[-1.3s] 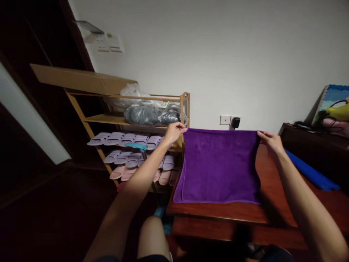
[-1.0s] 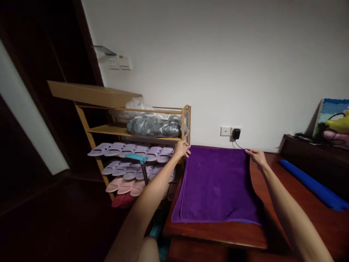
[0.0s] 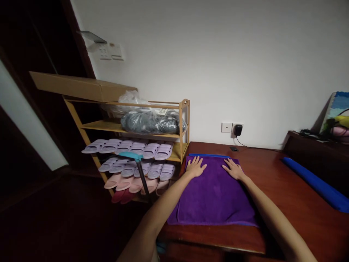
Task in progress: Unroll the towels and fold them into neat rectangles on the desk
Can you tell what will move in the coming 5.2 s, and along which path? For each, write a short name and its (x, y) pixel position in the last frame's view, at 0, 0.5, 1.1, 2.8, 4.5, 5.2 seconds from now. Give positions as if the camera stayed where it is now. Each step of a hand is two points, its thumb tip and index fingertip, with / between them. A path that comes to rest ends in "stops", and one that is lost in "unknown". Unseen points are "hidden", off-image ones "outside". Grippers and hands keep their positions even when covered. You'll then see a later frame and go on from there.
purple towel: (214, 189) (215, 187) (215, 187) (213, 165) (213, 161) (213, 161)
blue towel with white tag: (314, 183) (314, 183) (314, 183) (314, 183) (309, 205) (257, 232)
folded blue towel: (208, 156) (208, 156) (208, 156) (211, 145) (209, 142) (209, 142)
left hand: (207, 164)/(203, 158) (205, 196)/(206, 181) unknown
right hand: (223, 165)/(224, 160) (237, 205)/(232, 187) (268, 224)/(271, 225) (231, 185)/(232, 173) (304, 226)/(309, 223) (266, 245)/(258, 219)

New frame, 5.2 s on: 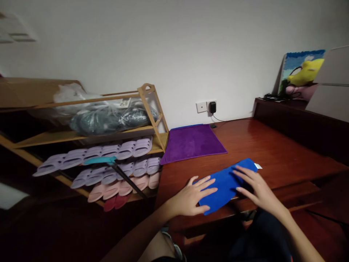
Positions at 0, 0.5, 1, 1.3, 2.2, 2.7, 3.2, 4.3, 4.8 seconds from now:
blue towel with white tag: (226, 186) (212, 196) (208, 183) (209, 183) (205, 184) (197, 175) (206, 171) (212, 174) (218, 177)
left hand: (208, 209)/(217, 191) (181, 215)/(188, 198) (173, 194)/(183, 188) (176, 197)/(188, 191) (178, 189)/(185, 185) (174, 163)/(179, 161) (196, 138)/(199, 140) (201, 164)/(202, 156) (180, 165)/(182, 163)
right hand: (238, 193)/(232, 178) (249, 200)/(238, 188) (244, 183)/(236, 177) (243, 179)/(235, 174) (212, 192)/(206, 178) (224, 183)/(220, 178) (212, 184)/(214, 187) (226, 187)/(220, 173) (248, 189)/(239, 174)

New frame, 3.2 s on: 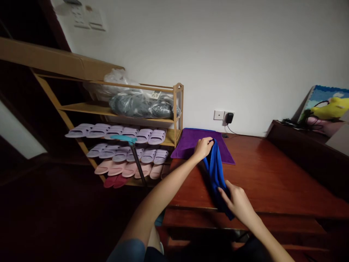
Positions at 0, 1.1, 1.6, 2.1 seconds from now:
blue towel with white tag: (217, 175) (220, 180) (227, 185) (226, 189)
left hand: (212, 142)/(214, 144) (210, 167)/(213, 160) (194, 162)/(195, 161) (176, 171)/(176, 169)
right hand: (221, 188)/(222, 191) (231, 196)/(227, 180) (252, 205)/(246, 187) (266, 183)/(265, 178)

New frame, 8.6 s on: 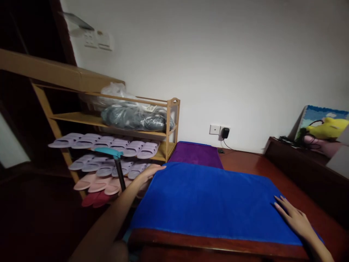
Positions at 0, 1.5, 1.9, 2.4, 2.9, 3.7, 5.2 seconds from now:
blue towel with white tag: (215, 202) (226, 203) (226, 203) (224, 203) (216, 198) (221, 160) (205, 153)
left hand: (170, 167)/(164, 172) (165, 206)/(169, 192) (214, 165)/(215, 166) (222, 166)/(220, 165) (211, 145)/(207, 147) (187, 119)/(185, 118) (171, 109)/(168, 112)
right hand: (278, 207)/(275, 197) (290, 225)/(287, 213) (231, 244)/(231, 226) (229, 253)/(232, 234) (260, 238)/(260, 223) (278, 138)/(280, 134) (261, 125)/(259, 128)

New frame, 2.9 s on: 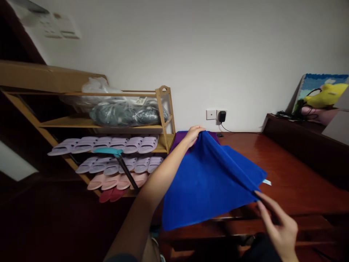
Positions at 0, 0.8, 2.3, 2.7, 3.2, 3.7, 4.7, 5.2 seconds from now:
blue towel with white tag: (215, 177) (216, 142) (200, 137) (196, 140) (198, 171) (201, 216) (205, 194) (203, 183)
left hand: (207, 129)/(204, 132) (177, 105)/(176, 104) (158, 95)/(155, 99) (149, 93)/(148, 99) (130, 124)/(123, 112) (141, 158)/(140, 156) (179, 148)/(178, 149) (177, 143)/(176, 141)
right hand: (257, 203)/(257, 191) (273, 113)/(275, 108) (255, 101)/(254, 104) (257, 105)/(257, 108) unknown

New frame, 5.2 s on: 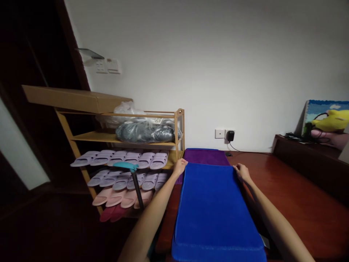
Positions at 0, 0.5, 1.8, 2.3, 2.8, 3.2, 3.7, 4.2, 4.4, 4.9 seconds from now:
blue towel with white tag: (215, 207) (214, 210) (218, 219) (218, 219) (220, 220) (222, 211) (219, 202) (216, 175) (214, 175) (211, 180)
left hand: (189, 160)/(187, 158) (194, 169)/(192, 162) (191, 180)/(190, 178) (192, 182)/(189, 180) (189, 179)/(187, 178) (184, 165)/(182, 160) (179, 149)/(177, 146) (183, 137)/(180, 135) (185, 137)/(182, 135) (189, 146)/(186, 145)
right hand: (233, 165)/(235, 168) (225, 171)/(226, 164) (234, 181)/(235, 182) (235, 184)/(235, 184) (249, 184)/(249, 184) (263, 172)/(261, 167) (263, 152)/(260, 152) (256, 139)/(256, 140) (247, 139)/(248, 140) (234, 149)/(235, 149)

